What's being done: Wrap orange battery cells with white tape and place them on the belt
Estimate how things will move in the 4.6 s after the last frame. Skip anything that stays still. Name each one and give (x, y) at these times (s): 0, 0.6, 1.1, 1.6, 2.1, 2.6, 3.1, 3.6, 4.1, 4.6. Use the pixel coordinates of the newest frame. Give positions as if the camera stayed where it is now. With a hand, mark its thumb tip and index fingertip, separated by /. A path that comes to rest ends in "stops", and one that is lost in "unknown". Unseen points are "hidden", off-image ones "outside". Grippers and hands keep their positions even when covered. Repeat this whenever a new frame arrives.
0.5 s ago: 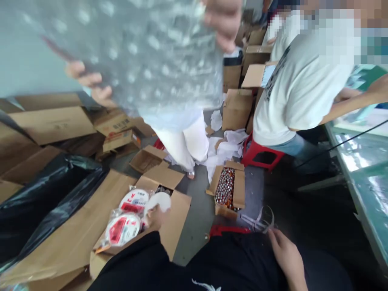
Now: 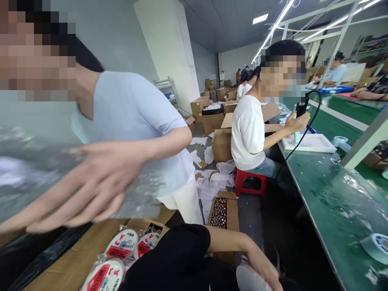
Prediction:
white tape roll: (252, 280) outside outside outside outside outside outside outside outside outside

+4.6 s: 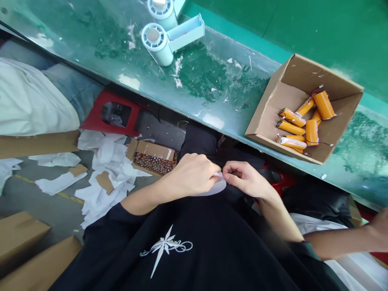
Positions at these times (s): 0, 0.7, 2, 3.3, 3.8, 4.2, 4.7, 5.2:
white tape roll: (207, 183) (207, 182) (218, 174) (204, 172) (197, 82) stops
light blue fan housing: outside outside outside outside outside outside (311, 50) (324, 52)
orange battery cell: hidden hidden outside hidden (347, 185) (364, 116) outside (365, 35)
left hand: (220, 174)/(212, 178) (216, 172)/(211, 176) (226, 162)/(225, 158) (211, 152)/(217, 148) outside outside (301, 45)/(294, 54) (319, 47)/(314, 51)
right hand: (222, 176)/(224, 180) (223, 172)/(225, 175) outside/(351, 76) unknown

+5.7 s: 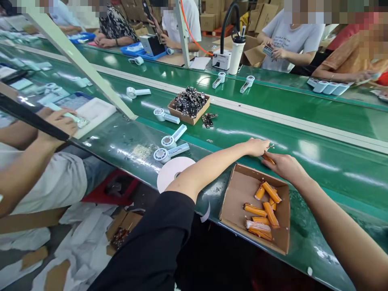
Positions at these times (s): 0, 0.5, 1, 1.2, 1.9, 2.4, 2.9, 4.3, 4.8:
cardboard box of circuit boards: (190, 105) (190, 105) (190, 105) (190, 105) (190, 105) (190, 105) (190, 105) (210, 111) (217, 113)
light blue fan housing: (267, 150) (287, 148) (298, 154) (301, 154) (308, 156) (312, 156) (318, 157) (358, 172) (358, 172)
orange battery cell: (269, 158) (292, 158) (302, 164) (304, 165) (313, 165) (315, 166) (321, 167) (362, 184) (362, 184)
bunch of loose circuit boards: (209, 120) (209, 120) (228, 123) (231, 122) (210, 95) hidden hidden hidden hidden
small circuit board: hidden hidden hidden hidden (228, 126) (231, 131) (211, 124) hidden hidden
left hand: (266, 149)/(266, 150) (242, 122)/(236, 116) (223, 129)/(227, 125) (222, 126)/(227, 124) (223, 115)/(224, 104) (226, 138)/(232, 132) (208, 136)/(208, 140) (193, 98)/(195, 97) (201, 112)/(203, 105)
right hand: (264, 161)/(261, 154) (287, 158)/(285, 153) (300, 160)/(298, 157) (301, 161)/(300, 158) (307, 164)/(312, 161) (312, 166)/(320, 162) (314, 165)/(322, 163) (229, 103)/(232, 105) (243, 128)/(245, 132)

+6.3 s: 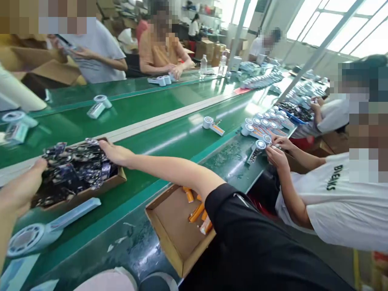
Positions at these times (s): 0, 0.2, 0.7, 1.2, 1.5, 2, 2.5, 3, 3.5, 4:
white tape roll: (106, 283) (106, 283) (106, 283) (106, 283) (106, 283) outside outside outside outside outside
cardboard box of circuit boards: (78, 173) (91, 166) (209, 144) (231, 163) stops
orange battery cell: hidden hidden hidden hidden hidden hidden (200, 248) (193, 286) (205, 275) (263, 250)
right hand: (100, 141)/(105, 150) (106, 131)/(117, 148) (214, 121)/(209, 133) (236, 140)/(231, 148) (241, 153)/(235, 149) outside (198, 242)/(192, 237) (194, 274)/(184, 245) (194, 255)/(187, 221) (232, 190)/(231, 170)

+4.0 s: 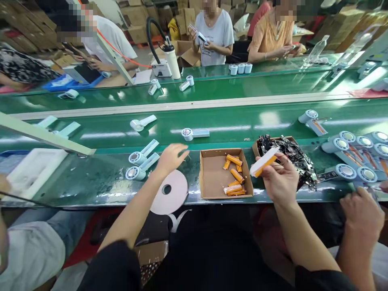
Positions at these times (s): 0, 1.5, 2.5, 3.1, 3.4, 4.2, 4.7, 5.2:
white tape roll: (168, 191) (165, 194) (178, 182) (182, 186) (178, 187) (169, 187) stops
light blue fan housing: (141, 169) (141, 169) (141, 169) (141, 169) (141, 169) (149, 166) (194, 135) (199, 134)
orange battery cell: (265, 162) (219, 138) stops
orange battery cell: (234, 160) (227, 163) (230, 158) (210, 187) (213, 176) (274, 188) (208, 129) hidden
left hand: (187, 156)/(187, 151) (164, 209)/(173, 189) (179, 202)/(176, 185) (173, 204)/(184, 190) (188, 202)/(185, 189) (148, 169)/(152, 164) (196, 137)/(197, 137) (203, 126)/(202, 128)
right hand: (266, 166)/(276, 154) (228, 167)/(223, 162) (231, 159)/(230, 157) (209, 194)/(208, 174) (210, 187)/(217, 168) (269, 183)/(281, 172) (206, 131)/(207, 123) (199, 142)/(200, 137)

